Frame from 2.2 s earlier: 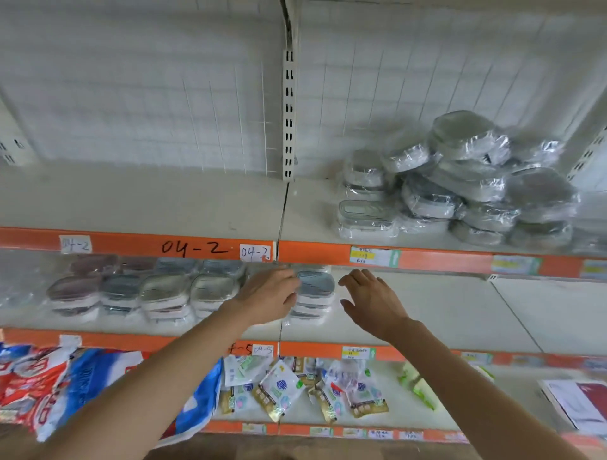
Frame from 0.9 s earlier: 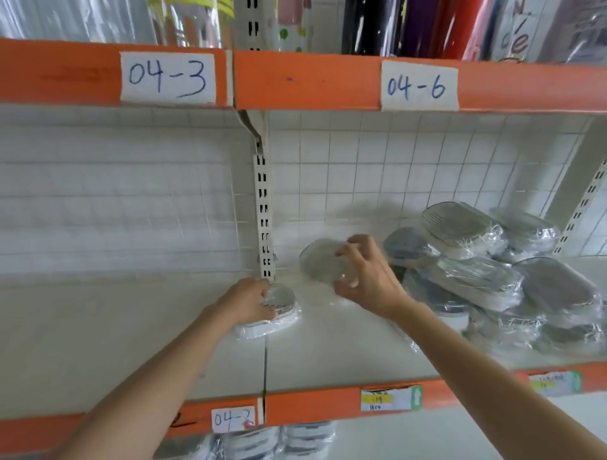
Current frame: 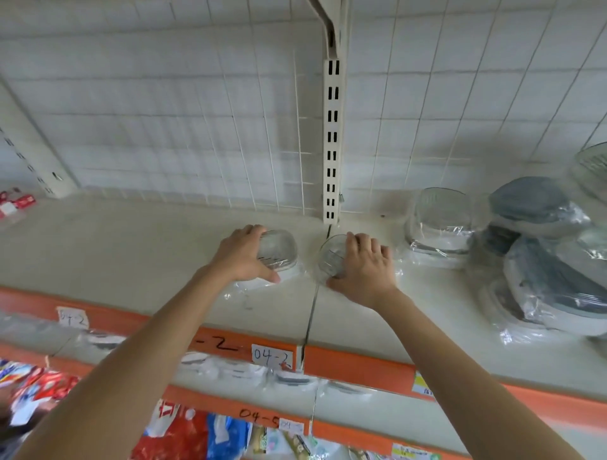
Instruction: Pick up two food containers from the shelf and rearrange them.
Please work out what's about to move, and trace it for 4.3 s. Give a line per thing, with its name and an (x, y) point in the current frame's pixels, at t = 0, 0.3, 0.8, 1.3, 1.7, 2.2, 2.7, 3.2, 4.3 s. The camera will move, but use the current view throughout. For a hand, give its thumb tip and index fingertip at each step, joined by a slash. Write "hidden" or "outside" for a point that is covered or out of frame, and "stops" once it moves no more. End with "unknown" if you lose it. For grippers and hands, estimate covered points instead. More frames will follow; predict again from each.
wrapped grey-lidded container: (268, 256) (274, 260) outside outside (420, 458) (426, 409) (411, 358) stops
wrapped grey-lidded container: (345, 258) (343, 274) outside outside outside (496, 424) (469, 370) (471, 378) (471, 378)
wrapped grey-lidded container: (594, 171) (594, 171) (594, 171) (594, 171) (594, 171) hidden hidden hidden outside
left hand: (279, 279)/(264, 228) (283, 294)/(268, 234) outside/(236, 441) outside/(293, 456) outside/(408, 422) (431, 426)/(427, 392) (415, 370)/(409, 346) (435, 450)/(428, 440) (498, 220)/(485, 208)
right hand: (324, 273)/(348, 230) (330, 296)/(345, 239) outside/(331, 448) outside outside/(486, 433) (491, 449)/(491, 421) (452, 387)/(456, 359) (462, 458)/(453, 433) (605, 203)/outside

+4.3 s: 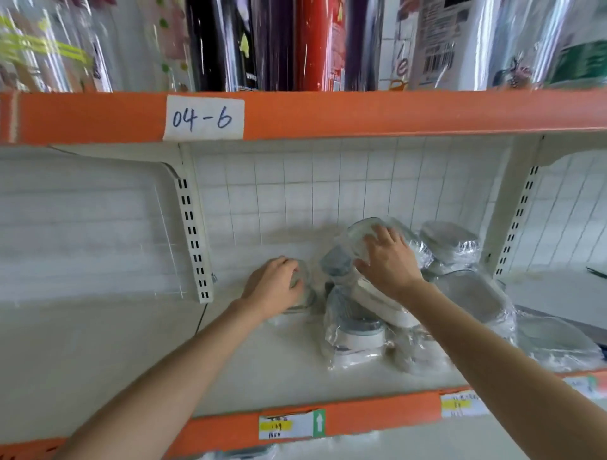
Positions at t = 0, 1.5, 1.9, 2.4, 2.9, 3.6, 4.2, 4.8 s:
wrapped grey-lidded container: (292, 283) (151, 351) (145, 357) outside outside outside (305, 459) (305, 459)
wrapped grey-lidded container: (375, 241) (238, 353) (232, 352) outside outside outside (359, 444) (359, 444)
left hand: (302, 276)/(298, 268) (167, 373)/(125, 339) (160, 401)/(109, 344) outside outside outside/(313, 458) outside (322, 445)/(315, 449)
right hand: (353, 256)/(363, 234) (223, 384)/(236, 327) (228, 399)/(237, 326) outside outside outside/(354, 456) outside (394, 459)/(380, 422)

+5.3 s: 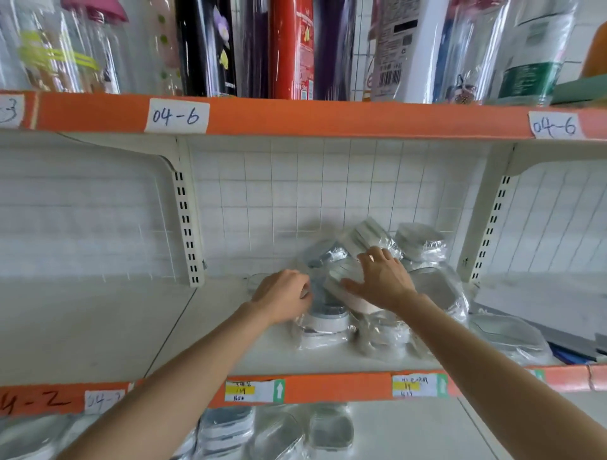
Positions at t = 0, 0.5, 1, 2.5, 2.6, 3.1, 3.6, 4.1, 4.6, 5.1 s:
wrapped grey ribbed container: hidden hidden (382, 254) (161, 319) (162, 319) (148, 317) outside outside (288, 381) (282, 386)
wrapped grey-lidded container: (355, 284) (380, 283) (433, 274) (216, 331) (219, 328) (214, 321) outside outside (326, 384) (331, 388)
left hand: (309, 289)/(300, 295) (339, 247)/(338, 248) (380, 247)/(389, 230) (176, 336)/(139, 307) (177, 338)/(136, 310) (165, 344)/(125, 297) outside outside/(267, 459) (295, 403)/(284, 372) (288, 414)/(288, 405)
right hand: (340, 280)/(357, 256) (367, 287)/(386, 257) (416, 278)/(437, 246) (201, 345)/(218, 309) (202, 345)/(219, 310) (201, 347)/(217, 297) outside outside (321, 400)/(331, 373) (328, 419)/(325, 400)

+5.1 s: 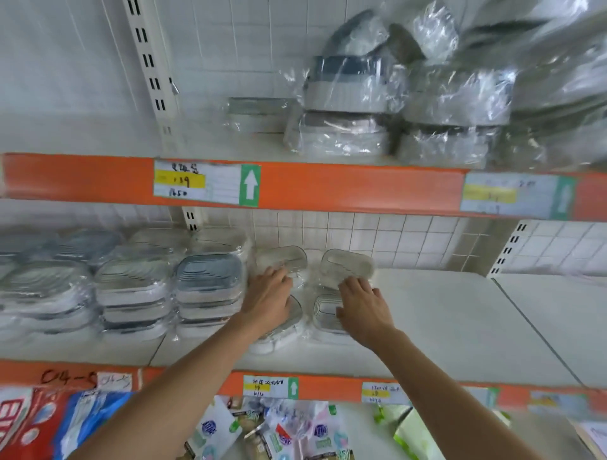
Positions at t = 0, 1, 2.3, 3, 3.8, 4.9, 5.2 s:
wrapped grey ribbed container: (282, 263) (272, 252) stops
wrapped blue-lidded container: (358, 36) (358, 36) (98, 12) (21, 116) (43, 111) (195, 397) (268, 342)
wrapped grey-lidded container: (432, 30) (432, 30) (186, 9) (153, 104) (162, 111) (334, 419) (373, 354)
left hand: (286, 291)/(288, 283) (348, 44)/(345, 46) (92, 22)/outside (41, 91)/(5, 81) (69, 122)/outside outside/(176, 341) (266, 392)/(255, 308)
right hand: (339, 300)/(337, 281) (430, 49)/(425, 38) (191, 19)/outside (123, 103)/(159, 80) (139, 123)/(184, 93) outside/(337, 340) (362, 393)/(380, 317)

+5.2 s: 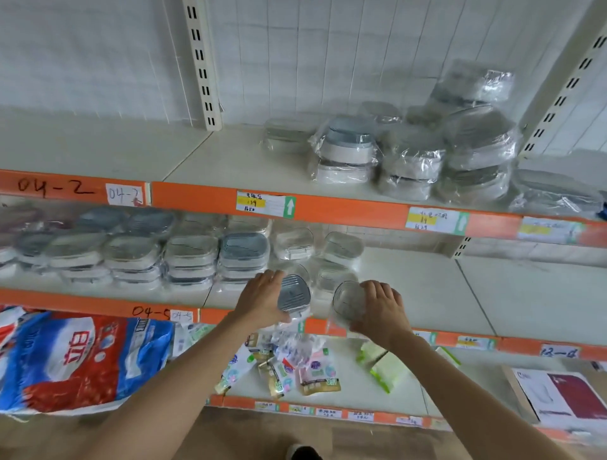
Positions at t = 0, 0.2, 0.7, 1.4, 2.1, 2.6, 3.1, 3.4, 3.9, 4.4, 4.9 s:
wrapped blue-lidded container: (291, 293) (301, 272) (297, 264) (289, 271) stops
wrapped grey-lidded container: (353, 303) (347, 273) (341, 267) (340, 274) stops
wrapped grey-lidded container: (287, 137) (287, 137) (287, 137) (287, 137) (287, 137) (256, 141) (189, 147) (189, 152) (187, 143) (186, 150) (252, 308)
wrapped blue-lidded container: (346, 139) (346, 139) (346, 139) (346, 139) (336, 139) (311, 131) (253, 161) (254, 162) (238, 158) (254, 185) (334, 319)
left hand: (291, 318)/(284, 273) (305, 290)/(294, 259) (301, 277)/(296, 258) (283, 225)/(279, 229) (283, 132)/(278, 127) (262, 140)/(254, 126) (192, 150)/(180, 130) (196, 156)/(175, 136) (207, 159)/(169, 121) (215, 176)/(156, 126) (257, 337)/(241, 286)
right hand: (344, 322)/(359, 282) (341, 291)/(353, 263) (334, 281)/(338, 261) (343, 223)/(339, 198) (313, 129)/(324, 111) (285, 138)/(294, 104) (229, 170)/(268, 140) (232, 170)/(268, 144) (222, 171)/(249, 142) (256, 228)/(267, 157) (325, 346)/(335, 287)

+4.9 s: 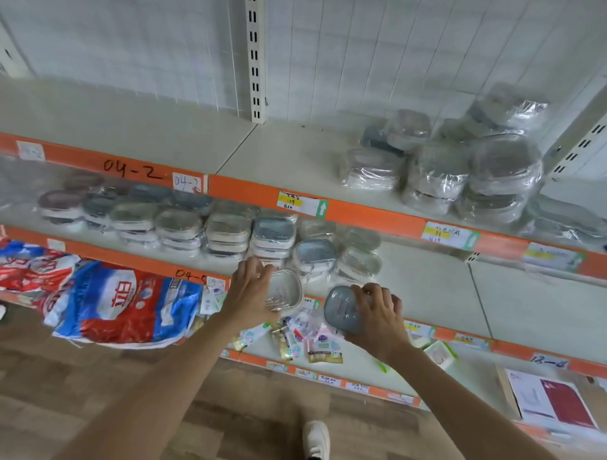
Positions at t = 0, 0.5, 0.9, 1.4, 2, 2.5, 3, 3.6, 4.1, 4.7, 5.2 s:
wrapped grey-lidded container: (279, 289) (324, 242) (325, 243) (319, 250) (319, 250) (319, 250) (319, 250) (319, 250) (319, 250) (319, 250) hidden
wrapped blue-lidded container: (347, 308) (363, 248) (368, 251) (367, 258) (367, 258) (367, 258) (367, 258) (367, 258) hidden hidden hidden
wrapped mauve-lidded container: (373, 169) (373, 169) (373, 169) (373, 169) (373, 169) (379, 168) (335, 167) (281, 160) (269, 158) (290, 144) (318, 255)
wrapped grey ribbed container: (439, 170) (439, 170) (439, 170) (439, 170) (439, 170) (431, 165) (413, 147) (342, 167) (334, 165) (353, 157) (388, 252)
left hand: (282, 314)/(272, 270) (328, 256)/(320, 236) (329, 250)/(326, 236) (321, 282)/(319, 280) (373, 198)/(372, 188) (385, 180)/(370, 157) (346, 178)/(335, 141) (294, 172)/(277, 140) (289, 168)/(259, 142) (313, 164)/(267, 132) (333, 284)/(303, 236)
right hand: (337, 329)/(351, 282) (357, 262)/(373, 243) (358, 264)/(365, 248) (364, 291)/(365, 278) (422, 203)/(423, 189) (400, 172)/(426, 154) (387, 154)/(403, 135) (324, 176)/(347, 155) (319, 174)/(337, 152) (341, 187)/(361, 134) (396, 287)/(403, 225)

